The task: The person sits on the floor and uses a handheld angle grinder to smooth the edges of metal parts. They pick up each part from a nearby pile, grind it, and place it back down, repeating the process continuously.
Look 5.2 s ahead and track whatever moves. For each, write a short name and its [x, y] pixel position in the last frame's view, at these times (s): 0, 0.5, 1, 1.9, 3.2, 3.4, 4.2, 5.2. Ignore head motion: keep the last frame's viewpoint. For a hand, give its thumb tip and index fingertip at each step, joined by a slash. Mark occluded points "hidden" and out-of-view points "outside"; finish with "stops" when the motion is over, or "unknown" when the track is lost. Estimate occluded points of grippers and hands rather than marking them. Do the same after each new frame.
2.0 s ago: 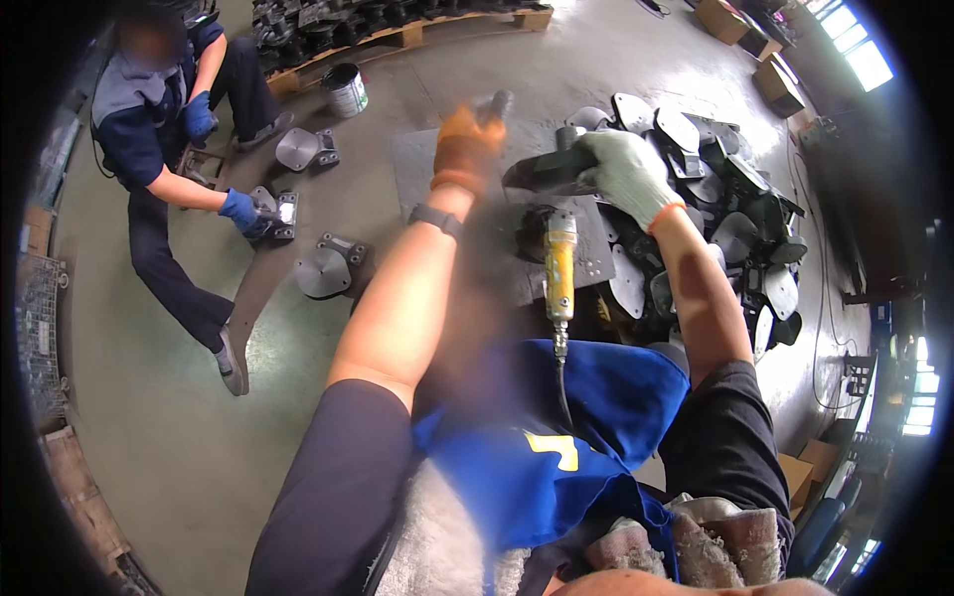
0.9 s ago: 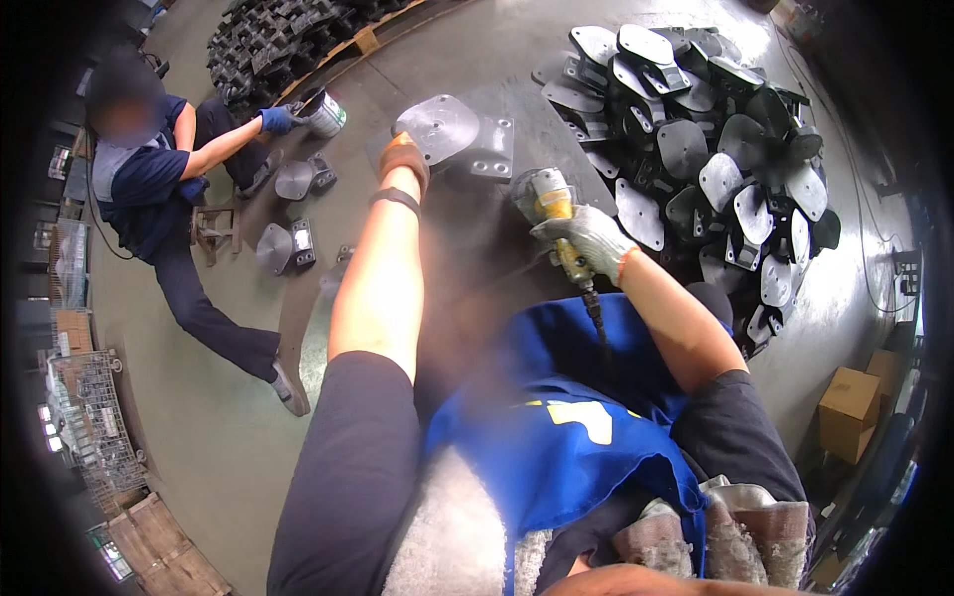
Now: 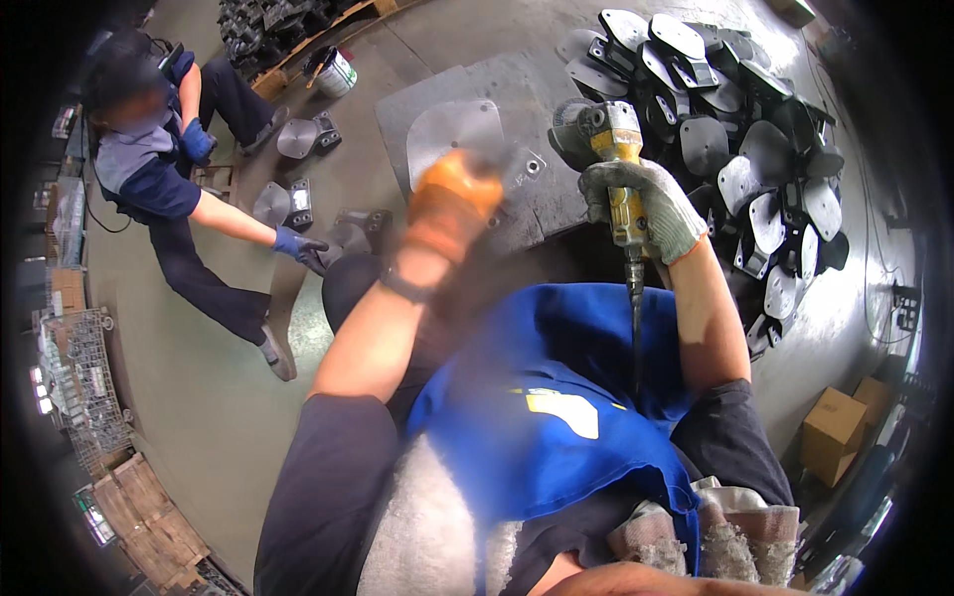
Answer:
yellow angle grinder: [619, 171] [552, 144] [548, 143] [516, 118] [568, 146] [556, 146] [551, 146] [600, 217]
left hand: [501, 159]/[482, 163] [565, 183]/[558, 172] [546, 208]/[558, 166] [538, 166]/[540, 133] [566, 196]/[573, 169] [566, 196]/[567, 181] [544, 208]/[561, 162] [422, 99]/[399, 97]
right hand: [599, 171]/[591, 176] [555, 154]/[545, 158] [554, 160]/[547, 167] [531, 139]/[527, 148] [567, 151]/[556, 161] [551, 157]/[543, 162] [546, 160]/[538, 164] [575, 225]/[576, 230]

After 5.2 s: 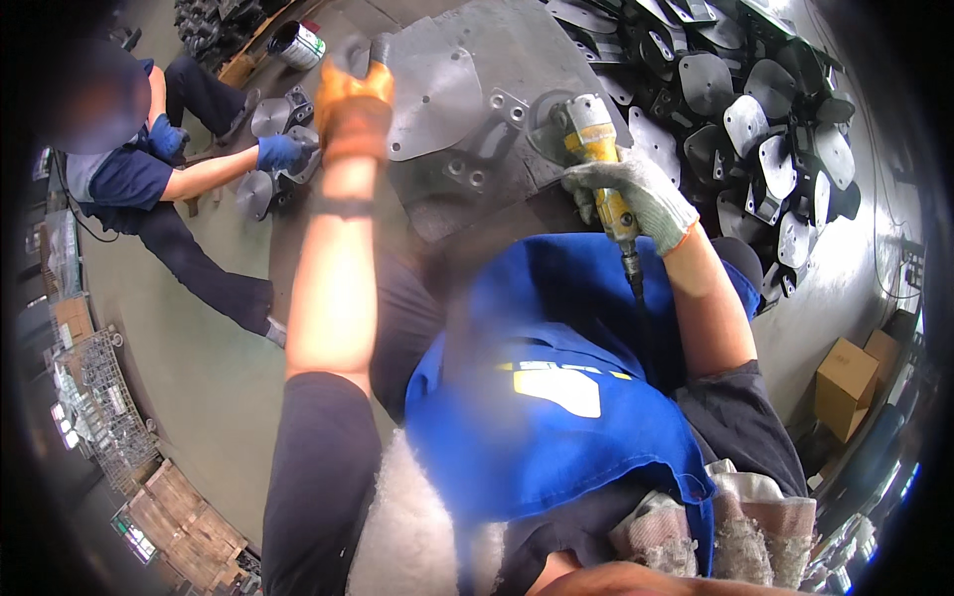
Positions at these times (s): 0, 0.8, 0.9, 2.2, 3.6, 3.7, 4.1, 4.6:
yellow angle grinder: [601, 164] [560, 184] [560, 187] [542, 211] [542, 200] [540, 205] [536, 204] [552, 208]
left hand: [390, 56]/[366, 58] [407, 59]/[390, 65] [407, 56]/[390, 64] [394, 62]/[382, 65] [395, 87]/[391, 85] [394, 90]/[390, 86] [390, 88]/[386, 84] [396, 93]/[389, 87]
right hand: [573, 175]/[575, 179] [534, 204]/[544, 211] [536, 206]/[546, 213] [521, 240]/[530, 234] [522, 232]/[532, 228] [523, 236]/[532, 233] [518, 234]/[527, 229] [531, 239]/[537, 234]

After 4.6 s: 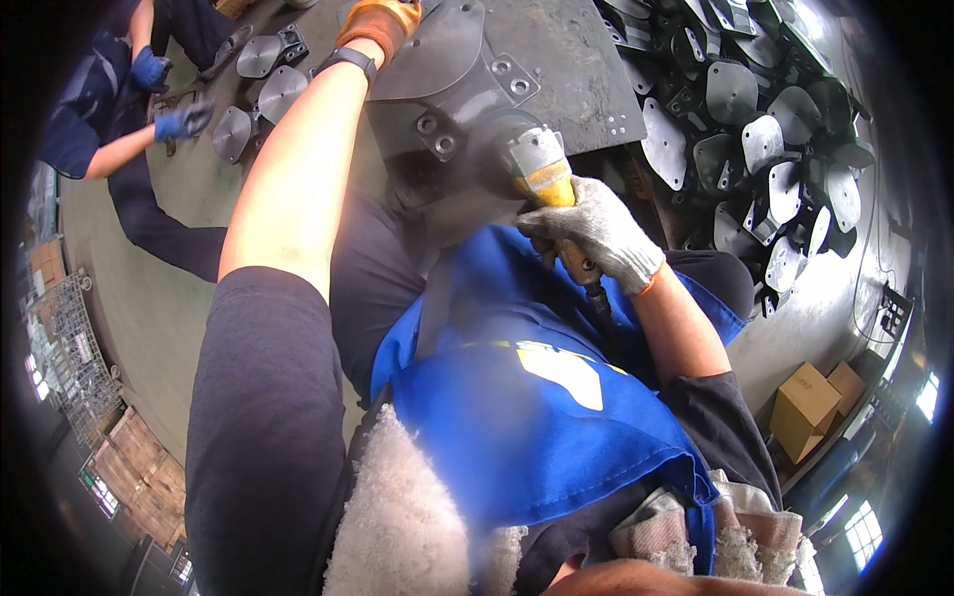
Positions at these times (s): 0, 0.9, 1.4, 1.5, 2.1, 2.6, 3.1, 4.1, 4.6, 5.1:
yellow angle grinder: [550, 191] [552, 169] [551, 166] [569, 171] [570, 177] [565, 181] [561, 189] [621, 135] [579, 128] [574, 125]
metal bracket with oval plate: [444, 67] [444, 67] [444, 67] [444, 67] [444, 67] [444, 67] [444, 67] [407, 41] [273, 125] [295, 195]
left hand: [395, 40]/[388, 34] [391, 36]/[385, 30] [391, 8]/[379, 10] [399, 12]/[386, 11] [386, 43]/[383, 38] [386, 38]/[382, 35] [391, 18]/[384, 16] outside [244, 116]/[239, 124] [295, 178]/[290, 183]
right hand: [522, 221]/[528, 215] [525, 197]/[536, 201] [521, 191]/[536, 197] [535, 190]/[548, 196] [539, 197]/[548, 202] [534, 207]/[544, 207] [534, 217]/[545, 216] [603, 127]/[592, 123] [555, 127]/[550, 125] [541, 129]/[542, 131]

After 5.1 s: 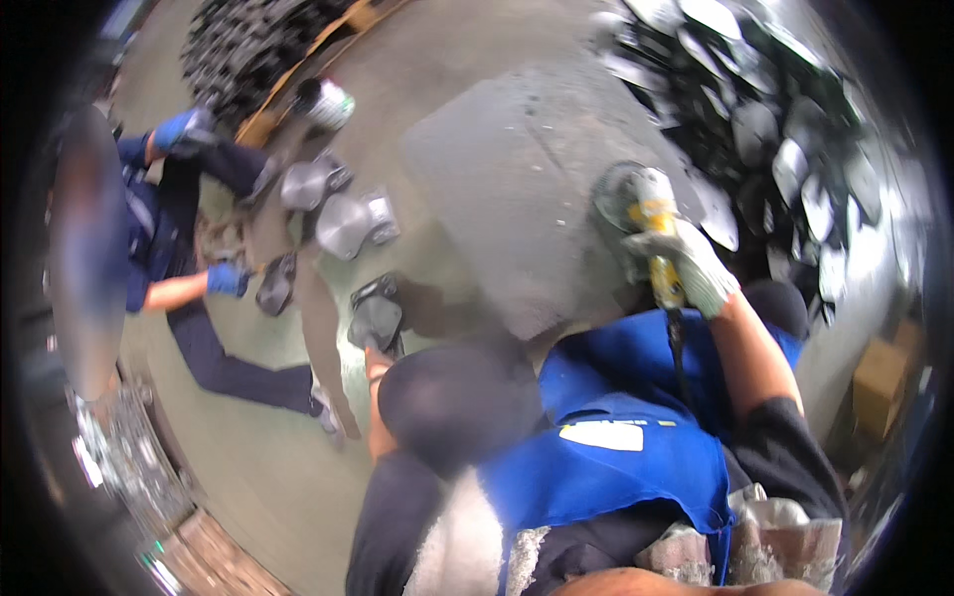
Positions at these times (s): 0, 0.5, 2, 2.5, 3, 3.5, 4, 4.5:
yellow angle grinder: [654, 231] [636, 210] [668, 250] stops
metal bracket with oval plate: [376, 316] [423, 329] stops
metal bracket with oval plate: hidden hidden hidden hidden hidden [848, 177] [843, 174] [789, 166]
left hand: [371, 299]/[365, 303] [335, 301]/[346, 298] [576, 106]/[571, 111] [626, 44]/[616, 50] [755, 135]/[752, 154] [792, 162]/[781, 168] [599, 107]/[586, 112] [677, 139]/[642, 78]
right hand: [631, 243]/[627, 241] [620, 224]/[627, 227] [840, 162]/[825, 153] [716, 211]/[712, 213] [813, 135]/[806, 146] [862, 187]/[862, 198] [846, 177]/[855, 176] [808, 181]/[813, 134]

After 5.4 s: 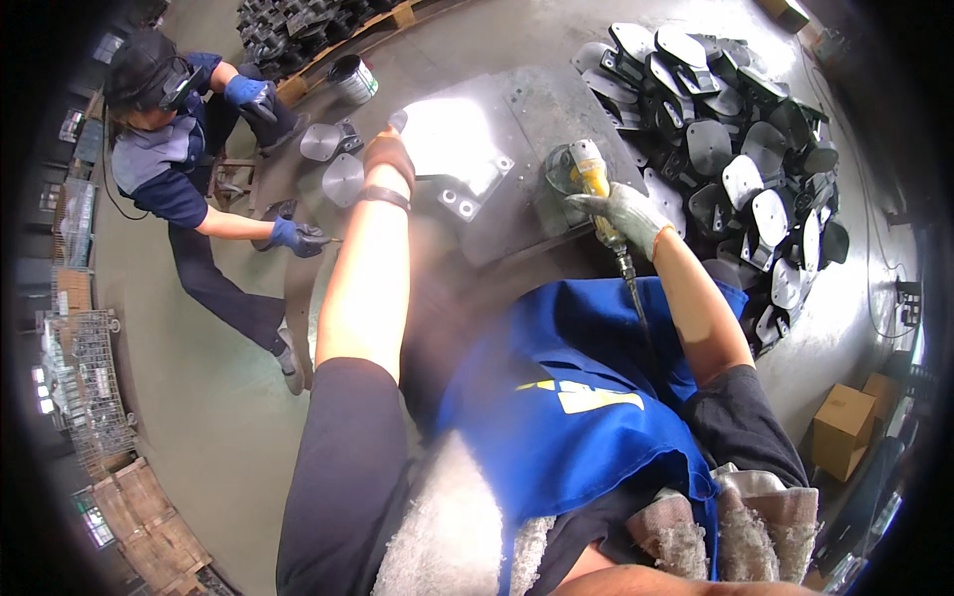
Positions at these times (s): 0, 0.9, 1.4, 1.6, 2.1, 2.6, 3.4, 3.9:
yellow angle grinder: [595, 194] [631, 190] [643, 209] [634, 213] [567, 216] [561, 212] [559, 231] [549, 237]
metal bracket with oval plate: [453, 149] [482, 164] [472, 162] stops
left hand: [400, 125]/[400, 147] [430, 129]/[407, 147] [414, 134]/[405, 131] [410, 135]/[408, 131] [403, 127]/[394, 128] [409, 126]/[398, 126] [406, 129]/[399, 128] [403, 134]/[397, 132]
right hand: [572, 202]/[596, 216] [609, 183]/[607, 185] [624, 206]/[615, 207] [612, 228]/[611, 229] [546, 236]/[552, 242] [542, 232]/[551, 238] [544, 254]/[553, 256] [538, 265]/[544, 262]

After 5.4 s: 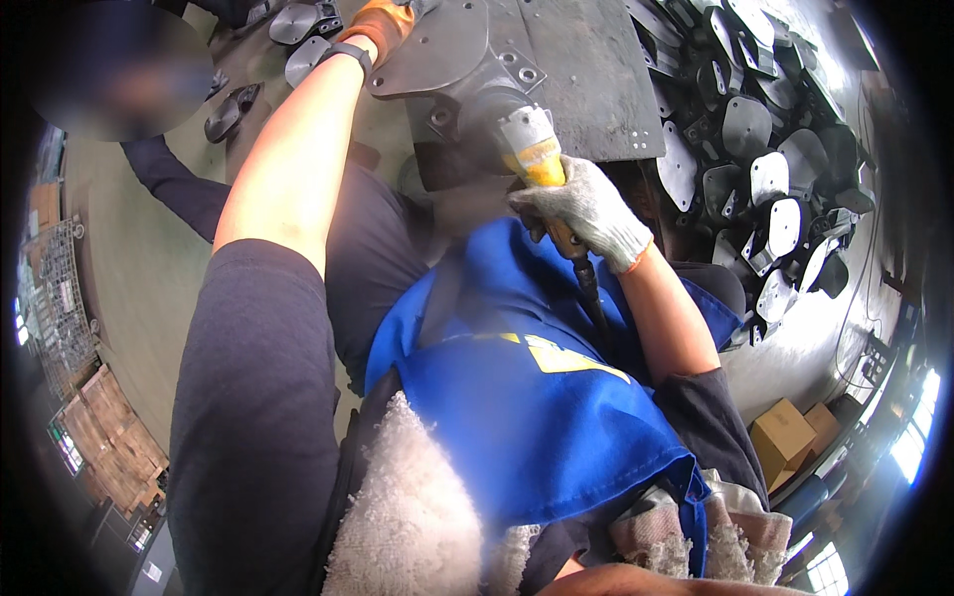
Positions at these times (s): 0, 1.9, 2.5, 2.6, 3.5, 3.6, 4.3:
yellow angle grinder: [541, 173] [571, 163] [576, 163] [566, 156] [572, 185] [563, 177] [557, 183]
right hand: [514, 202]/[522, 194] [544, 180]/[547, 187] [544, 176]/[549, 178] [535, 175]/[542, 178] [542, 205]/[549, 205] [534, 197]/[544, 199] [530, 207]/[542, 203]

